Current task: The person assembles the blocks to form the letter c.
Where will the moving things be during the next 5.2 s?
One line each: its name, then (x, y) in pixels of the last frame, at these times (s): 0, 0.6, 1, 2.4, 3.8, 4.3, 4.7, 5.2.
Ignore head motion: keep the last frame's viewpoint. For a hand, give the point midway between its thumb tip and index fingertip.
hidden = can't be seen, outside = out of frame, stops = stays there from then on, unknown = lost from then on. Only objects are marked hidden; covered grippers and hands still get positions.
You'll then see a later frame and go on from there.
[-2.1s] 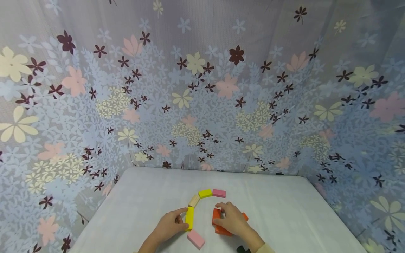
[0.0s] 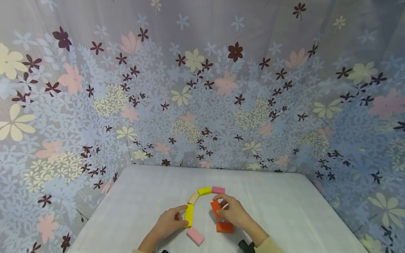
orange rectangular block: (217, 210) (216, 217) (215, 227) (214, 243) stops
right hand: (219, 205) (219, 211) (218, 221) (214, 243) (210, 242) (215, 233) (220, 226) (222, 225)

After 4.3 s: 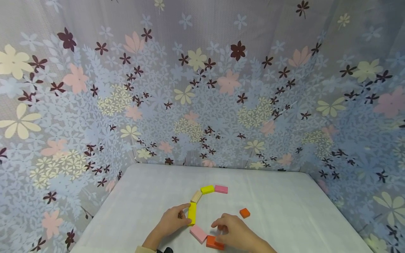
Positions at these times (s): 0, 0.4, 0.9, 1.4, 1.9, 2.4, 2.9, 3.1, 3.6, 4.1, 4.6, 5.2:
orange rectangular block: (228, 226) (228, 226) (227, 225) (227, 224) (227, 225) (227, 226) (230, 228) (231, 229) (232, 232) (234, 235) (234, 239) (232, 242)
right hand: (217, 232) (222, 225) (225, 224) (225, 224) (224, 224) (224, 225) (228, 227) (229, 229) (230, 232) (232, 235) (231, 239) (230, 243)

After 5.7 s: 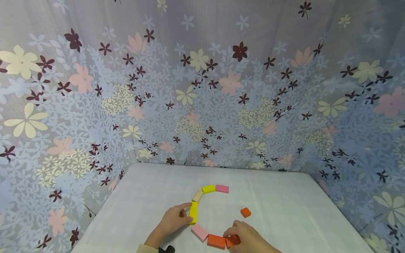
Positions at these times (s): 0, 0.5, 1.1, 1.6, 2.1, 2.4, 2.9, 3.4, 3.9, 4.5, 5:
small orange square block: (246, 212) (246, 212) (246, 212) (246, 212) (246, 212) (246, 212) (245, 212) (246, 211) (246, 212) (246, 217) (246, 222)
right hand: (231, 243) (231, 243) (234, 232) (241, 221) (244, 216) (245, 216) (245, 212) (247, 211) (247, 214) (247, 219) (246, 224)

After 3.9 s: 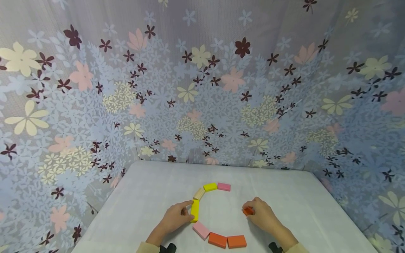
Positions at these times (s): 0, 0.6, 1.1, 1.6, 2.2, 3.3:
small orange square block: (248, 211) (248, 216) (247, 221) (247, 224) (247, 227) hidden
right hand: (249, 212) (249, 218) (248, 223) (247, 225) (247, 229) unknown

